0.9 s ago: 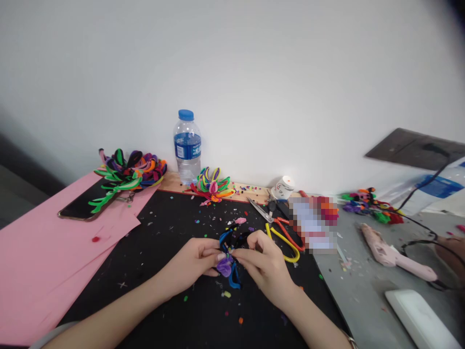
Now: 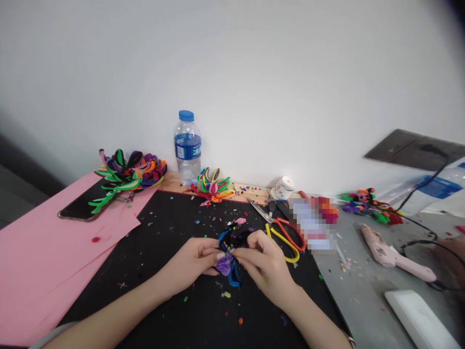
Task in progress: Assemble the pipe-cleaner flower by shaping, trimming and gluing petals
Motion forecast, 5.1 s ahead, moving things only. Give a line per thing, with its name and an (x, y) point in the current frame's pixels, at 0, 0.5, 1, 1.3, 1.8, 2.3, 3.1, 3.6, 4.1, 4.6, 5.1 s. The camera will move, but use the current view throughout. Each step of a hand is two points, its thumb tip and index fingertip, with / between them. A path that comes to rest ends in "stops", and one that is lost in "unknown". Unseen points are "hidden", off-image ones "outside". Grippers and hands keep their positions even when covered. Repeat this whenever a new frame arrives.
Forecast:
multicolored pipe-cleaner flower with blue, purple, black and yellow petals: (230, 254) (221, 231) (217, 224) (217, 224) (218, 226) (221, 230) (229, 249) stops
left hand: (228, 255)/(233, 256) (215, 234)/(219, 238) (210, 228)/(215, 222) (212, 228)/(217, 223) (213, 229)/(217, 222) (214, 234)/(220, 230) (227, 252)/(234, 246) (226, 251)/(233, 245) stops
right hand: (245, 253)/(236, 250) (280, 238)/(275, 240) (268, 240)/(262, 241) (252, 241)/(247, 239) (239, 238)/(237, 239) (254, 233)/(251, 234) (240, 250)/(234, 248) (241, 251)/(236, 250) (244, 248)/(239, 249) (244, 248)/(239, 248) (243, 253)/(237, 252)

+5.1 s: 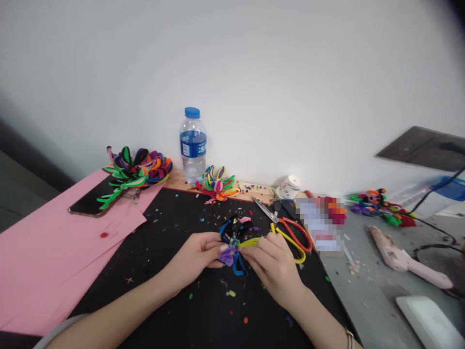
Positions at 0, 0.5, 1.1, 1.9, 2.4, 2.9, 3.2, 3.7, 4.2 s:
multicolored pipe-cleaner flower with blue, purple, black and yellow petals: (234, 245) (234, 245) (236, 249) (236, 250) (236, 251) (237, 253) (237, 253) (237, 254) (232, 241)
left hand: (230, 247)/(236, 242) (231, 247)/(237, 243) (234, 252)/(239, 247) (234, 253)/(240, 248) (234, 254)/(237, 256) (235, 255)/(239, 255) (235, 255)/(237, 258) (235, 255)/(242, 246) (228, 245)/(231, 245)
right hand: (249, 252)/(242, 251) (247, 253)/(241, 252) (253, 243)/(249, 242) (252, 242)/(247, 243) (254, 241)/(251, 245) (253, 241)/(249, 245) (254, 241)/(250, 247) (251, 242)/(247, 245) (272, 232)/(270, 245)

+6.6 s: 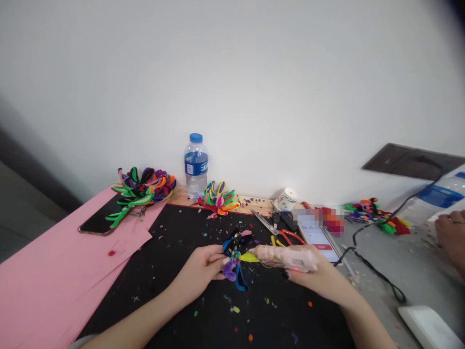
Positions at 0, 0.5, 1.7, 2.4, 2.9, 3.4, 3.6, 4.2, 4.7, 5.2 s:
pink hot glue gun: (289, 258) (271, 265) (269, 264) (272, 262) (273, 262) (272, 265) (272, 266) (270, 268) (271, 265) (273, 270)
right hand: (288, 272)/(279, 263) (272, 279)/(271, 277) (269, 278)/(259, 268) (271, 274)/(262, 262) (273, 275)/(262, 260) (273, 278)/(264, 269) (273, 279)/(271, 279) (272, 281)/(268, 278) (273, 276)/(277, 280) (276, 282)/(271, 278)

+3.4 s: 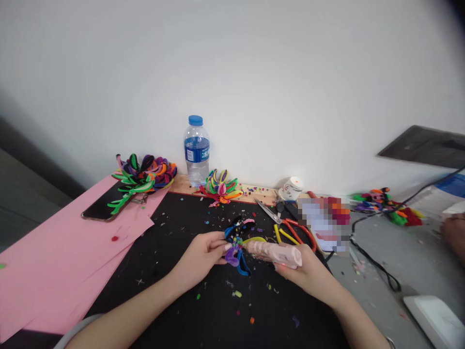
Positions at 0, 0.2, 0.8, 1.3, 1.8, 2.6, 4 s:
multicolored pipe-cleaner flower with blue, purple, black and yellow petals: (238, 244) (238, 244) (239, 249) (239, 250) (239, 247) (239, 248) (241, 256)
left hand: (232, 248)/(235, 247) (232, 246)/(236, 247) (237, 251)/(242, 245) (238, 252)/(242, 250) (237, 249)/(239, 249) (236, 250)/(240, 246) (241, 257)/(244, 259)
right hand: (276, 266)/(267, 257) (277, 267)/(274, 267) (276, 269)/(271, 266) (277, 264)/(280, 268) (280, 270)/(274, 266) (279, 267)/(269, 260) (276, 264)/(274, 263)

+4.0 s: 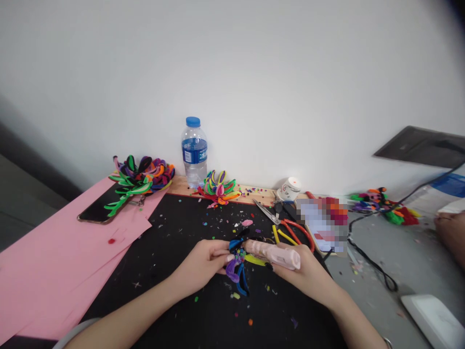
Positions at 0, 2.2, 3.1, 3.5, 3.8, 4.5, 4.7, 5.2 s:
multicolored pipe-cleaner flower with blue, purple, black and yellow petals: (239, 258) (224, 226) (218, 219) (219, 219) (219, 220) (228, 233) (232, 242) (233, 247)
pink hot glue gun: (275, 255) hidden (385, 257) stops
left hand: (239, 258)/(242, 261) (218, 231)/(224, 227) (213, 225)/(217, 222) (214, 226)/(218, 223) (214, 226)/(218, 222) (223, 236)/(227, 238) (229, 244)/(232, 246) (230, 248)/(233, 251)

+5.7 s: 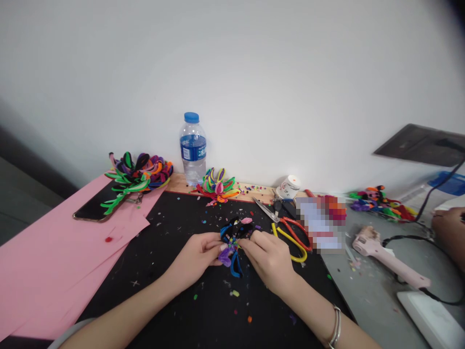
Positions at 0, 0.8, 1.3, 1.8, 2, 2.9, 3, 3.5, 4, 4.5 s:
multicolored pipe-cleaner flower with blue, purple, black and yellow petals: (232, 245) (233, 244) (232, 243) (222, 224) (216, 215) (226, 230) (228, 234) (234, 248) stops
left hand: (230, 246)/(234, 247) (229, 245)/(235, 241) (229, 245)/(234, 241) (217, 228)/(221, 226) (210, 221)/(214, 217) (221, 233)/(224, 234) (223, 236)/(226, 238) (232, 249)/(238, 245) stops
right hand: (246, 245)/(239, 241) (246, 246)/(239, 243) (246, 246)/(238, 243) (269, 226)/(265, 227) (269, 232)/(264, 233) (272, 222)/(268, 222) (276, 220)/(272, 221) (247, 250)/(241, 249) (245, 250)/(239, 248) (243, 252)/(237, 250)

